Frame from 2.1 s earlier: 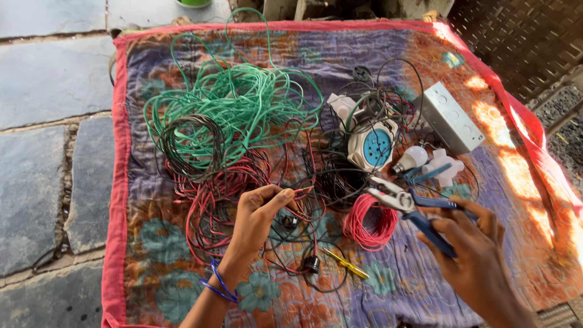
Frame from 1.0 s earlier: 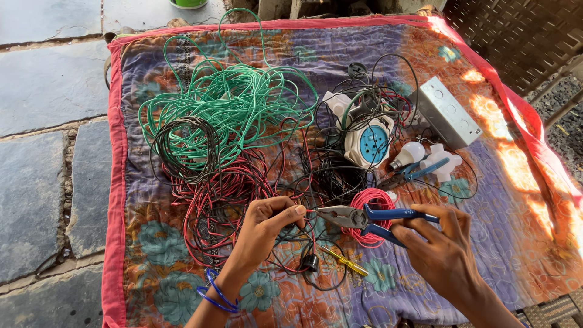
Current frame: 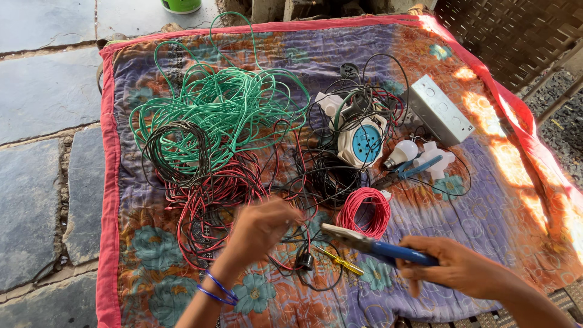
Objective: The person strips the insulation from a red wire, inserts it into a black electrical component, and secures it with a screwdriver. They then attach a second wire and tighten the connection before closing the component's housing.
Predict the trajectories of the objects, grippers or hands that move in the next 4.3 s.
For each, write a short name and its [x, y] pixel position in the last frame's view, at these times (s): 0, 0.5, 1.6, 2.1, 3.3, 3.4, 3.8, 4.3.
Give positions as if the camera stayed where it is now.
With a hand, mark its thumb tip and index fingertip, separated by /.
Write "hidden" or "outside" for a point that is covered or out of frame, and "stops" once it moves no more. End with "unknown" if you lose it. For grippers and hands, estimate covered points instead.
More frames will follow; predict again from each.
blue-handled pliers: [378, 248] [451, 219] [432, 226] stops
red and black twin wire: [290, 223] [293, 213] [335, 247] [339, 247] [331, 246] stops
black plug cover: [305, 261] [290, 258] hidden hidden hidden hidden hidden hidden
left hand: [292, 222]/[300, 215] [286, 198]/[298, 198] [344, 244]/[344, 235] [346, 246]/[347, 240] [337, 241]/[338, 234] stops
right hand: [408, 273]/[408, 275] [448, 236]/[453, 241] [368, 210]/[362, 209] [346, 228]/[345, 231] [344, 222]/[337, 221] [345, 221]/[339, 221] [351, 214]/[343, 213] [350, 209]/[353, 208]

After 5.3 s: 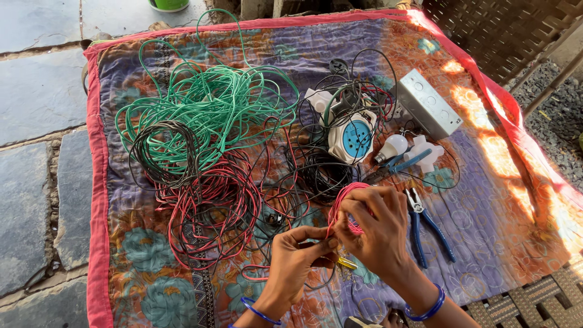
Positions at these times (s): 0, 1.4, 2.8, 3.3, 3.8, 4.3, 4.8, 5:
red and black twin wire: [326, 242] [329, 243] [323, 242] [325, 240] [322, 240] [327, 250] [339, 269] [337, 272]
left hand: [331, 240]/[332, 234] [336, 245]/[336, 238] [328, 236]/[330, 232] [331, 239]/[332, 232] [326, 235]/[328, 228] [336, 245]/[332, 227] [277, 210]/[278, 204] [275, 220]/[280, 208]
right hand: [341, 215]/[344, 209] [344, 205]/[337, 207] [343, 222]/[333, 206] [340, 221]/[333, 215] [336, 225]/[331, 204] [332, 241]/[325, 234] [352, 233]/[342, 231] [345, 238]/[335, 238]

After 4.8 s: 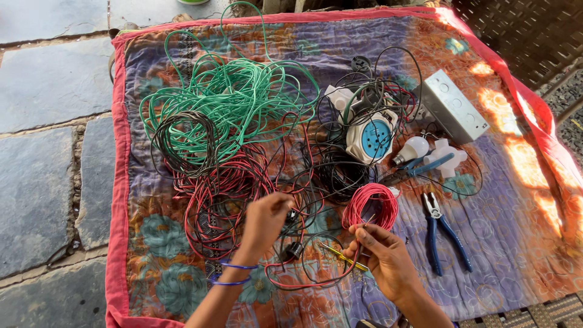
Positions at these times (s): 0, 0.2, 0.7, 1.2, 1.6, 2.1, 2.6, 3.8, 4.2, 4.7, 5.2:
black plug body with metal pins: [291, 217] [293, 215] [304, 213] [320, 209] [325, 212] [336, 215] [339, 217] [342, 223] [341, 221] [336, 228] [337, 226]
left hand: [290, 205]/[291, 199] [287, 215]/[292, 203] [284, 224]/[289, 215] [324, 222]/[318, 198] [331, 227]/[323, 202] [334, 231]/[335, 202] [336, 232]/[336, 203] [337, 237]/[345, 211] [336, 236]/[333, 199] [326, 230]/[334, 220] [333, 240]/[337, 217]
right hand: [365, 232]/[354, 230] [357, 238]/[347, 236] [351, 239]/[343, 238] [345, 240]/[339, 242] [347, 240]/[341, 242] [351, 243]/[345, 245] [352, 246]/[345, 245] [352, 241]/[350, 238] [348, 240]/[347, 239] stops

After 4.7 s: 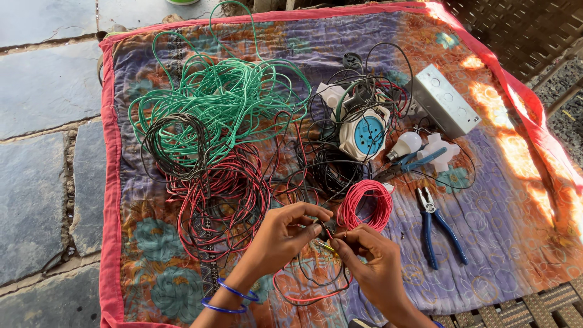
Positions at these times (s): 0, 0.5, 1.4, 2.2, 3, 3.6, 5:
red and black twin wire: [346, 273] [346, 272] [348, 265] [351, 267] [359, 268] [363, 269] [349, 273]
black plug body with metal pins: [325, 228] [326, 225] [322, 210] [324, 212] [326, 213] [328, 215] [327, 228]
left hand: [318, 230]/[325, 219] [324, 239]/[328, 216] [324, 225]/[314, 215] [327, 224]/[323, 216] [331, 227]/[325, 218] [332, 229]/[327, 220] [321, 222]/[333, 217]
right hand: [336, 243]/[335, 241] [337, 241]/[337, 238] [346, 238]/[342, 223] [350, 238]/[345, 229] [359, 235]/[353, 228] [366, 235]/[358, 227] [342, 244]/[337, 236]

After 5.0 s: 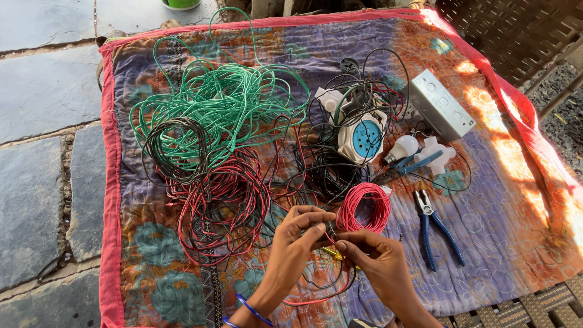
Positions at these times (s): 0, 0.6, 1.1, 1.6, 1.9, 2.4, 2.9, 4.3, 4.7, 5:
red and black twin wire: [350, 274] [346, 275] [349, 278] [351, 278] [352, 277] [355, 277] [353, 275] [325, 273] stops
black plug body with metal pins: [328, 230] [330, 226] [331, 227] [331, 226] [332, 226] [336, 227] [342, 230] [339, 232] stops
left hand: [322, 224]/[334, 219] [332, 227]/[334, 216] [335, 231]/[333, 219] [333, 229]/[332, 219] [334, 230]/[332, 220] [337, 234]/[335, 222] [339, 237]/[340, 228] [346, 246]/[338, 224] stops
right hand: [343, 245]/[337, 238] [352, 248]/[345, 249] [353, 245]/[346, 249] [355, 245]/[348, 248] [354, 244]/[348, 247] [358, 243]/[350, 244] [358, 240]/[365, 244] [351, 233]/[353, 229] stops

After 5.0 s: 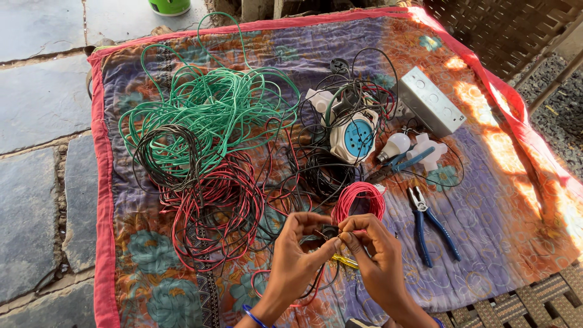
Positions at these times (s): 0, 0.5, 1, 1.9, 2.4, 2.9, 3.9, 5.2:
red and black twin wire: [319, 278] [310, 291] [306, 265] [309, 256] [308, 254] [309, 254] [305, 249] [300, 235]
black plug body with metal pins: [329, 234] [325, 242] [326, 242] [332, 242] [330, 243] [328, 243] [326, 235] [318, 225]
left hand: [339, 241]/[324, 220] [341, 250]/[317, 223] [340, 251]/[330, 233] [339, 252]/[335, 238] [341, 252]/[327, 236] [340, 251]/[326, 235] [332, 245]/[327, 232] [324, 233]/[320, 221]
right hand: [345, 234]/[346, 233] [341, 247]/[322, 233] [336, 241]/[338, 237] [347, 236]/[347, 226] [345, 245]/[344, 233] [341, 243]/[337, 233] [347, 248]/[347, 237] [393, 203]/[392, 197]

